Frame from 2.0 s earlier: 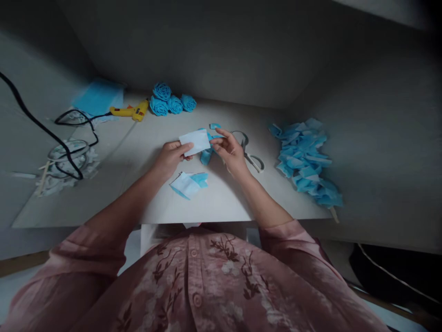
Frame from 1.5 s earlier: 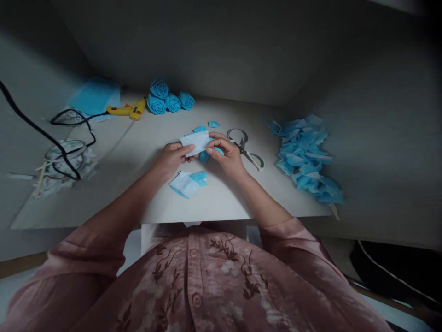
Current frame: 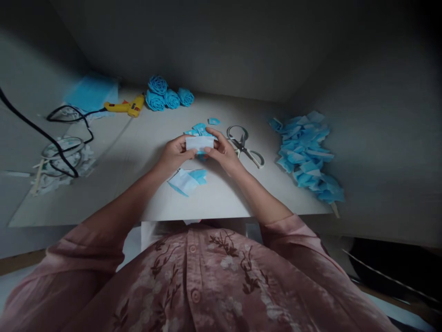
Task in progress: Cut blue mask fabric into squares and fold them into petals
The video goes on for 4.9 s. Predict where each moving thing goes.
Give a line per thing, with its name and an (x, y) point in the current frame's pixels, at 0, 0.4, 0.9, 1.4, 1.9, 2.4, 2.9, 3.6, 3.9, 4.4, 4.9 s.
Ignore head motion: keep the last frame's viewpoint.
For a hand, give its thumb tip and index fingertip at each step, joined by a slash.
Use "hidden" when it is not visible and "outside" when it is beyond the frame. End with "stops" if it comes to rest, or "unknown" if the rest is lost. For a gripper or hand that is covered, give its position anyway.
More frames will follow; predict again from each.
blue and white mask fabric square: (200, 143) (203, 139) (196, 138) (196, 145) (196, 141) (199, 143) (201, 140) (214, 166) (206, 190) stops
scissors with pale handles: (244, 148) (244, 148) (244, 148) (244, 148) (244, 148) (244, 148) (244, 148) (244, 148) (244, 148) (240, 151) (251, 167)
left hand: (198, 150)/(196, 140) (204, 147)/(202, 146) (197, 140)/(195, 146) (200, 147)/(194, 154) (198, 147)/(195, 157) (199, 149)/(196, 159) (199, 149)/(194, 153) (178, 130)/(182, 130) (177, 131)/(183, 131) (177, 136)/(184, 136) (199, 143)/(201, 151)
right hand: (203, 148)/(203, 130) (206, 147)/(207, 126) (211, 142)/(209, 124) (200, 158)/(196, 157) (202, 149)/(200, 150) (202, 148)/(203, 142) (201, 151)/(203, 132) (220, 166)/(215, 150) (247, 158)/(248, 147) (239, 163)/(243, 140) (212, 183)/(213, 181)

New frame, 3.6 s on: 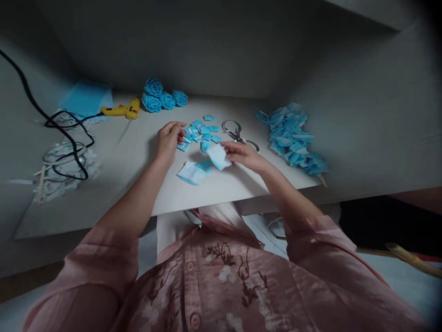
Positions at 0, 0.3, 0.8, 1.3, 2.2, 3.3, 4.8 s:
blue and white mask fabric square: (218, 156) (214, 180) (214, 180) (213, 179) (212, 152) (206, 139) (208, 141)
scissors with pale handles: (239, 138) (239, 138) (237, 139) (248, 139) stops
left hand: (180, 126)/(184, 125) (180, 127)/(185, 126) (180, 132)/(187, 130) (203, 134)/(205, 142) (213, 150)/(205, 156) (207, 135)/(204, 143) (208, 148)/(207, 131)
right hand: (225, 154)/(216, 142) (246, 145)/(245, 136) (238, 153)/(238, 132) (218, 172)/(218, 171) (211, 139)/(208, 139) (214, 142)/(213, 143) (210, 147)/(204, 131)

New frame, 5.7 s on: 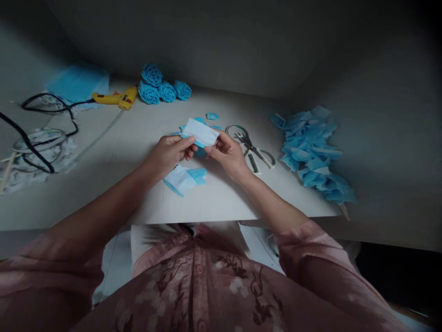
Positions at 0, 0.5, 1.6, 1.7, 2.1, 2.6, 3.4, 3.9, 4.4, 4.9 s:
blue and white mask fabric square: (200, 134) (202, 143) (197, 139) (197, 139) (202, 146) (199, 143) (196, 139) (197, 143) (196, 138) (199, 139)
left hand: (199, 139)/(194, 148) (201, 143)/(193, 150) (195, 142)/(199, 130) (195, 142)/(199, 130) (199, 147)/(200, 131) (198, 144)/(198, 129) (199, 146)/(198, 126) stops
right hand: (205, 147)/(204, 129) (207, 155)/(199, 144) (200, 154)/(200, 153) (203, 153)/(201, 146) (209, 144)/(206, 129) (200, 158)/(196, 152) (202, 148)/(203, 150) (200, 158)/(196, 149) (201, 153)/(198, 154) (201, 153)/(198, 154)

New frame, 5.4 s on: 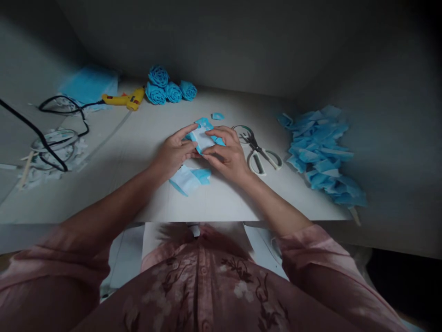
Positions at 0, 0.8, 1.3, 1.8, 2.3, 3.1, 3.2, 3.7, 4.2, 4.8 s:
blue and white mask fabric square: (202, 139) (201, 136) (206, 134) (209, 140) (210, 150) (209, 152) (210, 153) (209, 158) (207, 156) (208, 152)
left hand: (199, 144)/(199, 125) (201, 144)/(198, 123) (208, 145)/(204, 150) (206, 150)/(200, 155) (208, 148)/(201, 159) (206, 151)/(202, 159) (207, 153)/(202, 160) (207, 153)/(204, 161) (208, 148)/(201, 157) (204, 148)/(201, 156)
right hand: (204, 155)/(202, 156) (207, 144)/(210, 144) (211, 143)/(210, 127) (205, 150)/(205, 138) (209, 143)/(207, 140) (209, 145)/(206, 137) (208, 146)/(205, 139) (207, 148)/(206, 149) (212, 148)/(202, 148) (218, 135)/(206, 138)

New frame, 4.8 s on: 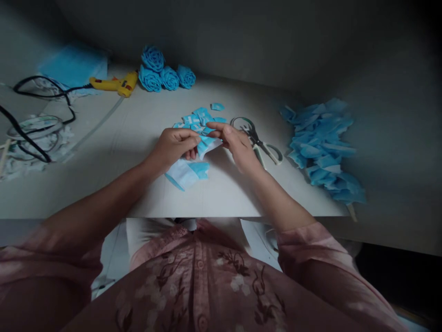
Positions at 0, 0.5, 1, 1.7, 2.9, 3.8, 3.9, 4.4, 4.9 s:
blue and white mask fabric square: (207, 145) (208, 145) (209, 144) (208, 146) (203, 129) (205, 132) (205, 132) (204, 132) (208, 130)
left hand: (202, 140)/(199, 148) (202, 140)/(201, 148) (204, 134)/(200, 147) (208, 147)/(199, 151) (204, 138)/(196, 145) (206, 142)/(197, 148) (206, 142)/(198, 148) (194, 110)/(199, 141) (207, 129)/(200, 150)
right hand: (219, 126)/(205, 129) (203, 142)/(209, 148) (204, 142)/(214, 148) (201, 146)/(213, 150) (205, 141)/(207, 136) (207, 140)/(206, 119) (207, 139)/(205, 120) stops

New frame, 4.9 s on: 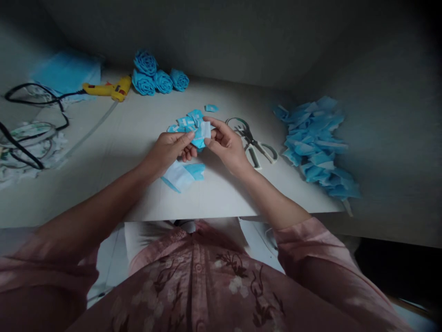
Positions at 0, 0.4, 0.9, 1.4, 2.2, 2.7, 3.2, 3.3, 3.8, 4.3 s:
blue and white mask fabric square: (202, 132) (201, 133) (198, 137) (199, 146) (198, 148) (198, 147) (197, 140) (197, 140) (200, 147) (198, 148)
left hand: (201, 131)/(194, 151) (200, 140)/(193, 153) (200, 145)/(195, 149) (201, 152)/(194, 154) (201, 150)/(194, 150) (201, 149)/(195, 147) (200, 149)/(192, 147) (199, 148)/(192, 148) (202, 154)/(195, 154) (202, 151)/(194, 152)
right hand: (203, 139)/(200, 119) (201, 140)/(199, 121) (198, 144)/(195, 124) (199, 141)/(196, 135) (204, 144)/(192, 144) (204, 146)/(190, 144) (205, 142)/(193, 128) (209, 135)/(198, 120) (198, 143)/(200, 140) (204, 144)/(197, 145)

